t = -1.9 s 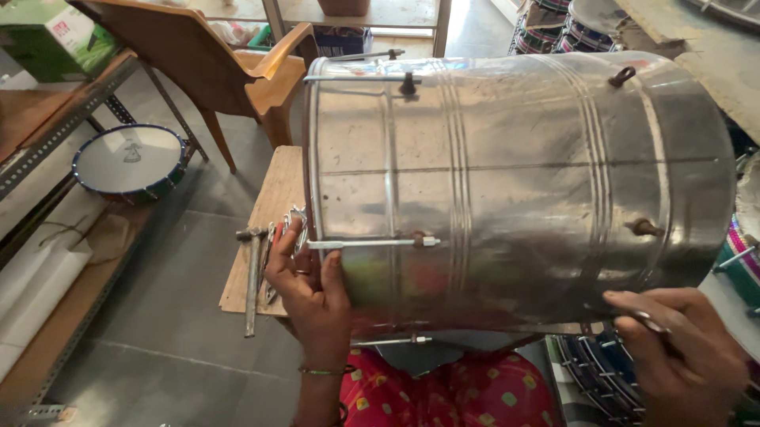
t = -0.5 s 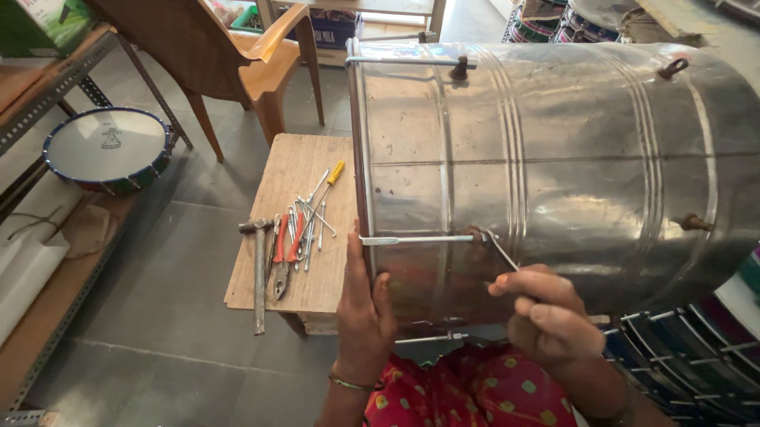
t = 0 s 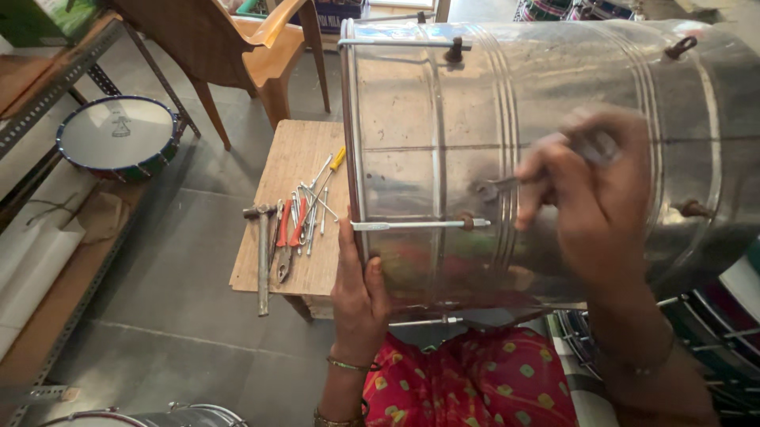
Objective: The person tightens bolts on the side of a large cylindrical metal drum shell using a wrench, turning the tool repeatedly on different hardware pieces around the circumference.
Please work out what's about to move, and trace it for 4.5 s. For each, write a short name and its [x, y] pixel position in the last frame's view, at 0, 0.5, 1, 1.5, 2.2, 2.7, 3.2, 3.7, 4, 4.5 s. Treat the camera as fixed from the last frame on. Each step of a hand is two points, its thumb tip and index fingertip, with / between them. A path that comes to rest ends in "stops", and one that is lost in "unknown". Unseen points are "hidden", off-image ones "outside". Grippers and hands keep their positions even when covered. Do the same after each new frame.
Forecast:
steel open-ended wrench: [522, 179] [504, 236] [517, 216] [502, 235] [503, 261] [503, 195] [502, 246] [499, 187] [519, 244] [499, 209]
left hand: [374, 258]/[339, 219] [376, 264]/[344, 224] [371, 269]/[336, 231] [373, 273]/[339, 235] [374, 274]/[340, 236] [382, 261]/[332, 220] [378, 263]/[335, 221] stops
right hand: [555, 147]/[567, 129] [529, 256]/[541, 248] [563, 196]/[583, 178] [537, 224]/[556, 205] [508, 303]/[530, 302] [524, 152]/[527, 134] [499, 284]/[525, 287] [516, 143]/[515, 122] [540, 276]/[547, 278] [523, 179]/[527, 156]

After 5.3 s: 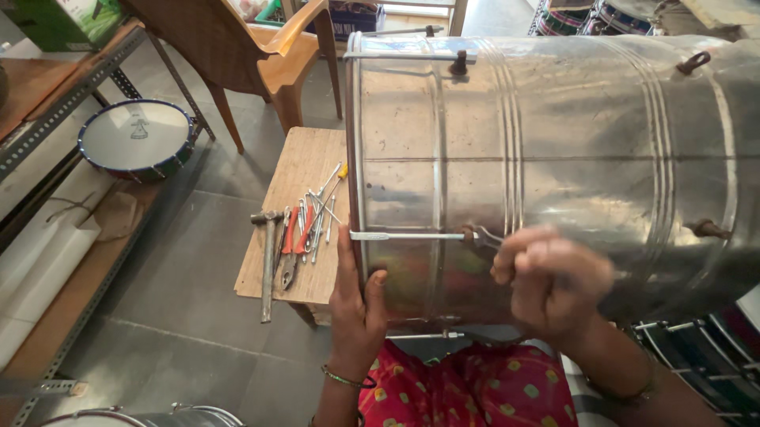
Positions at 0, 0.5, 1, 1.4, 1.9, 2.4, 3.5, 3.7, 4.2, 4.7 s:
steel open-ended wrench: [493, 241] [503, 200] [493, 253] [495, 212] [507, 231] [487, 229] [487, 228] [485, 217] [491, 194] [483, 223]
left hand: [377, 271]/[339, 228] [372, 257]/[332, 212] [378, 268]/[338, 219] [381, 262]/[340, 214] [381, 256]/[343, 208] [378, 267]/[340, 220] [374, 259]/[337, 213] [376, 259]/[337, 215] [379, 249]/[328, 200] [374, 243]/[335, 197]
right hand: [518, 252]/[524, 249] [545, 172]/[562, 157] [498, 282]/[507, 291] [514, 180]/[525, 160] [532, 251]/[543, 250] [504, 236]/[510, 230] [492, 257]/[501, 261] [510, 200]/[522, 187] [503, 143]/[504, 131] [500, 242]/[501, 250]

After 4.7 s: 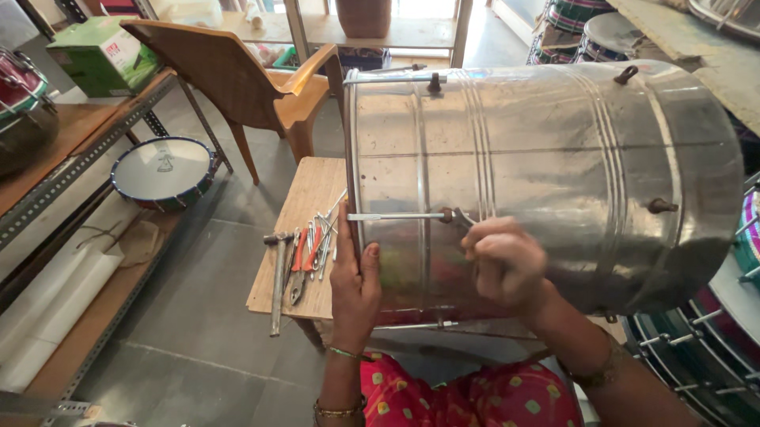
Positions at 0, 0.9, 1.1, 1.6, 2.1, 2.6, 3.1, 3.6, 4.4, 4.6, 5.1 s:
steel open-ended wrench: [467, 222] [471, 185] [477, 197] [458, 208] [474, 202] [468, 233] [468, 227] [471, 232] [523, 264] [522, 262] [527, 252]
large steel drum shell: [534, 190] [533, 181] [529, 182] [526, 177] [530, 185] [529, 189] [527, 187] [533, 190] [481, 197] [472, 198] [512, 188]
left hand: [373, 243]/[340, 203] [369, 235]/[343, 193] [371, 234]/[341, 193] [368, 241]/[342, 202] [369, 254]/[345, 211] [370, 255]/[342, 212] [368, 269]/[339, 230] [361, 270]/[332, 229] [333, 292]/[312, 270] [331, 294]/[308, 271] [349, 287]/[320, 251]
right hand: [482, 239]/[483, 246] [482, 145]/[481, 128] [512, 187]/[523, 178] [475, 219]/[474, 222] [485, 153]/[481, 137] [473, 255]/[480, 263] [483, 186]/[488, 170] [499, 206]/[515, 185] [488, 256]/[517, 236] [487, 256]/[514, 234] [496, 248]/[522, 224]

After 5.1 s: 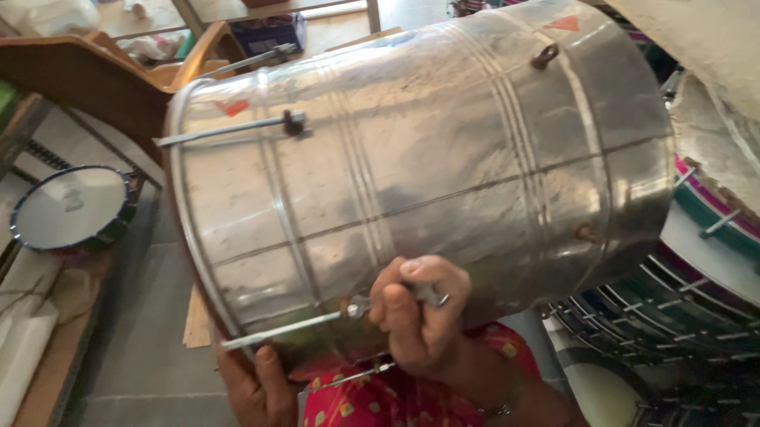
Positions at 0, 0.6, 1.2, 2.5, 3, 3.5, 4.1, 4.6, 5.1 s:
steel open-ended wrench: [425, 294] [407, 278] [365, 331] [389, 304] [353, 312] [384, 311] [446, 259] [365, 321] [389, 266]
large steel drum shell: [425, 192] [438, 207] [418, 218] [432, 221] [427, 209] [427, 208] [446, 219] [433, 223] [424, 218]
left hand: [262, 348]/[221, 314] [268, 322]/[236, 285] [267, 320]/[230, 276] [258, 314]/[231, 273] [256, 311]/[238, 275] [257, 316]/[234, 279] [274, 333]/[244, 295] [269, 324]/[236, 285] [268, 328]/[241, 289]
right hand: [394, 294]/[413, 265] [444, 264]/[465, 236] [381, 371]/[400, 378] [427, 323]/[437, 312] [356, 347]/[362, 379] [353, 297]/[351, 292] [414, 256]/[425, 221] [393, 364]/[409, 354] [372, 260]/[371, 236]

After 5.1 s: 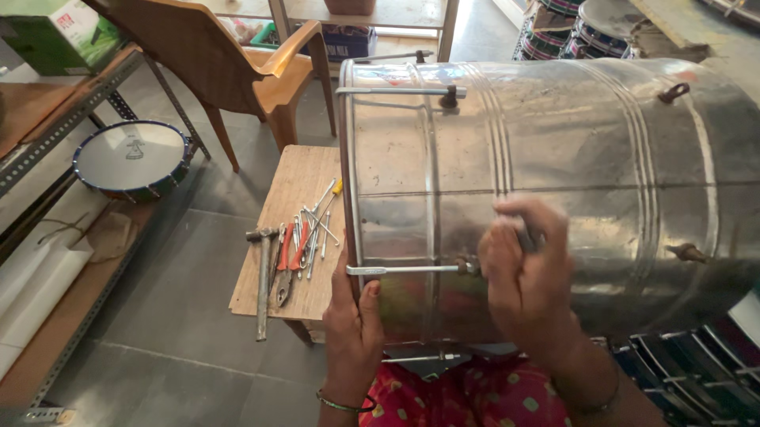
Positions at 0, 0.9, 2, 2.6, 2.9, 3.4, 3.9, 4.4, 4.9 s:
steel open-ended wrench: [513, 240] [478, 263] [527, 235] [485, 240] [486, 237] [494, 217] [483, 243] [478, 217] [515, 217]
large steel drum shell: [544, 205] [544, 206] [551, 199] [546, 199] [538, 198] [544, 195] [553, 201] [538, 186] [551, 199]
left hand: [369, 280]/[348, 240] [365, 260]/[344, 221] [369, 248]/[343, 213] [370, 244]/[348, 208] [372, 259]/[347, 217] [367, 244]/[341, 205] [373, 245]/[347, 207] stops
right hand: [495, 232]/[500, 209] [488, 297]/[508, 308] [571, 217]/[588, 203] [507, 259]/[522, 255] [520, 218]/[535, 206] [529, 199]/[548, 182] [481, 282]/[496, 284] [509, 194]/[520, 178] [559, 199]/[573, 184]

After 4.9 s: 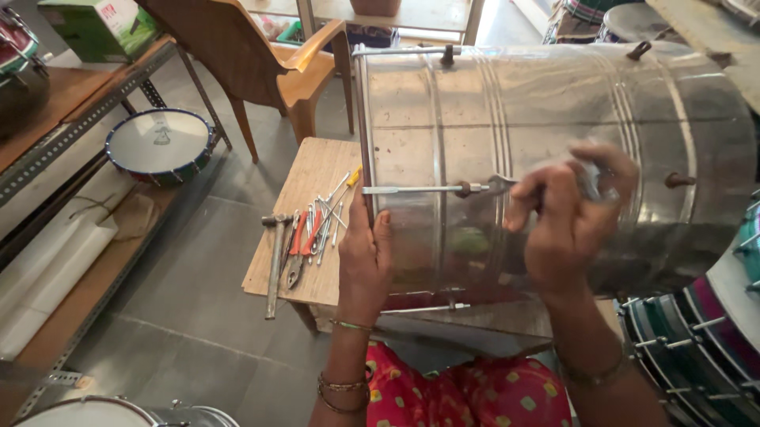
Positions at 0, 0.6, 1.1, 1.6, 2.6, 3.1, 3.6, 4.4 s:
steel open-ended wrench: [513, 183] [488, 191] [485, 183] [503, 190] [497, 220] [500, 222] [509, 230] [496, 223]
large steel drum shell: [550, 172] [550, 165] [535, 162] [557, 175] [550, 172] [555, 181] [554, 190] [541, 173]
left hand: [385, 213]/[358, 173] [387, 204]/[362, 165] [387, 217]/[362, 175] [386, 231]/[362, 187] [394, 241]/[362, 195] [396, 257]/[365, 208] [394, 243]/[365, 197] [395, 239]/[363, 191]
right hand: [554, 166]/[568, 152] [498, 227]/[516, 213] [524, 173]/[539, 158] [540, 148]/[560, 115] [528, 239]/[546, 230] [540, 197]/[552, 181] [549, 238]/[564, 230] [515, 262]/[526, 259]

